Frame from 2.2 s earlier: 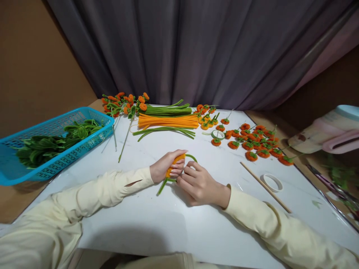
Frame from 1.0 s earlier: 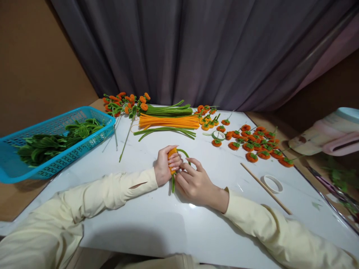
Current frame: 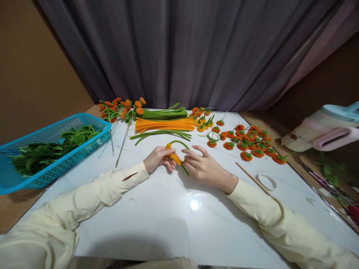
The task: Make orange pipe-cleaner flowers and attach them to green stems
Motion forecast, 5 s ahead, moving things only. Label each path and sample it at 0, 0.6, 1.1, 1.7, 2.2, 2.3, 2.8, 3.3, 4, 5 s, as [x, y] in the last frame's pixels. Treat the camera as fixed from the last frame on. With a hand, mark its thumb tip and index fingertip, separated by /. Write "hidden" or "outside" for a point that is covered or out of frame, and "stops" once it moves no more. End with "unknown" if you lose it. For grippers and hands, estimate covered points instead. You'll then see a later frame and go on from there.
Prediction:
right hand: [187, 164]/[187, 166] [192, 158]/[188, 160] [190, 162]/[194, 164] [186, 167]/[190, 170] [184, 167]/[180, 164] [184, 167]/[180, 165] [185, 165]/[184, 168] [184, 164]/[181, 165] [185, 165]/[184, 170] [183, 164]/[178, 162]

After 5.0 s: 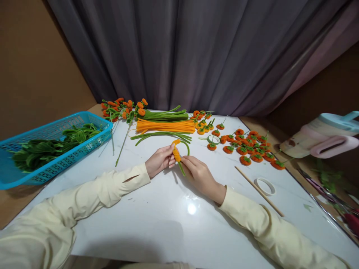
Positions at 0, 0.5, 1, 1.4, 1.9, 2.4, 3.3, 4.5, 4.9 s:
right hand: [182, 165]/[178, 163] [181, 166]/[182, 172] [181, 165]/[180, 167] [179, 167]/[181, 170] [182, 168]/[179, 168] [181, 165]/[179, 161] [181, 165]/[179, 164] [183, 162]/[180, 160] [181, 166]/[178, 168]

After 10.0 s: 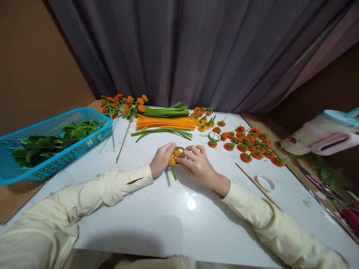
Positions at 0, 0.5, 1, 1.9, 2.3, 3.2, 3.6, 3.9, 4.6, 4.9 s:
orange pipe-cleaner coil on green stem: [174, 157] [175, 157] [174, 156] [175, 157] [178, 160] [186, 159] [178, 158] [175, 164] [173, 168] [173, 171]
left hand: [178, 144]/[176, 152] [178, 146]/[175, 156] [176, 145]/[173, 154] [177, 147]/[177, 156] [186, 155]/[182, 156] [182, 158]/[181, 157] [180, 157]/[182, 159] [177, 163]/[178, 164] [173, 170]/[174, 172] [179, 171]/[178, 169]
right hand: [179, 162]/[176, 162] [177, 165]/[175, 167] [178, 162]/[174, 162] [178, 160]/[177, 155] [187, 151]/[185, 153] [198, 147]/[195, 150] [188, 152]/[187, 149] [185, 164]/[183, 160] [184, 173]/[181, 167] [178, 172]/[180, 169]

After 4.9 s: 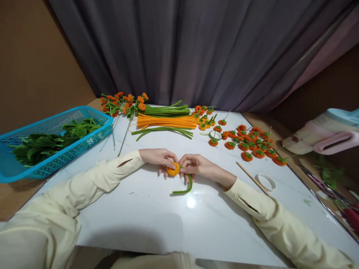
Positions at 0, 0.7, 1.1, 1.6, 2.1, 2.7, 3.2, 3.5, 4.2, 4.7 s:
orange pipe-cleaner coil on green stem: [173, 170] [173, 170] [175, 168] [174, 170] [174, 169] [177, 170] [178, 170] [178, 174] [178, 178] [179, 169]
left hand: [179, 170]/[178, 168] [180, 169]/[178, 171] [176, 171]/[180, 170] [171, 166]/[177, 172] [169, 169]/[175, 174] [177, 174]/[175, 175] [175, 178]/[168, 175] [173, 177]/[164, 176] [178, 176]/[180, 177] [182, 169]/[183, 174]
right hand: [179, 171]/[181, 168] [179, 170]/[181, 168] [182, 168]/[182, 167] [188, 171]/[185, 170] [189, 171]/[186, 170] [188, 164]/[185, 164] [189, 165]/[185, 164] [183, 171]/[186, 174] [185, 173]/[188, 176] [182, 162]/[185, 165]

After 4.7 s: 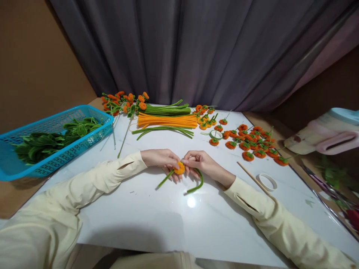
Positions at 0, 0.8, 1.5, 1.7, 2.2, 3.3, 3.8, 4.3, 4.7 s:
orange pipe-cleaner coil on green stem: [179, 168] [175, 166] [177, 166] [176, 166] [177, 166] [178, 165] [178, 164] [181, 161] [184, 164]
left hand: [182, 168]/[184, 174] [178, 165]/[177, 165] [183, 166]/[178, 168] [184, 168]/[178, 168] [183, 167]/[181, 170] [181, 160]/[181, 169] [182, 162]/[180, 169] [179, 158]/[182, 167] [178, 170]/[182, 163]
right hand: [183, 161]/[185, 164] [185, 165]/[181, 164] [186, 163]/[180, 167] [185, 164]/[179, 166] [187, 166]/[182, 171] [189, 167]/[185, 171] [190, 165]/[185, 170] [192, 164]/[185, 168] [192, 166]/[187, 170]

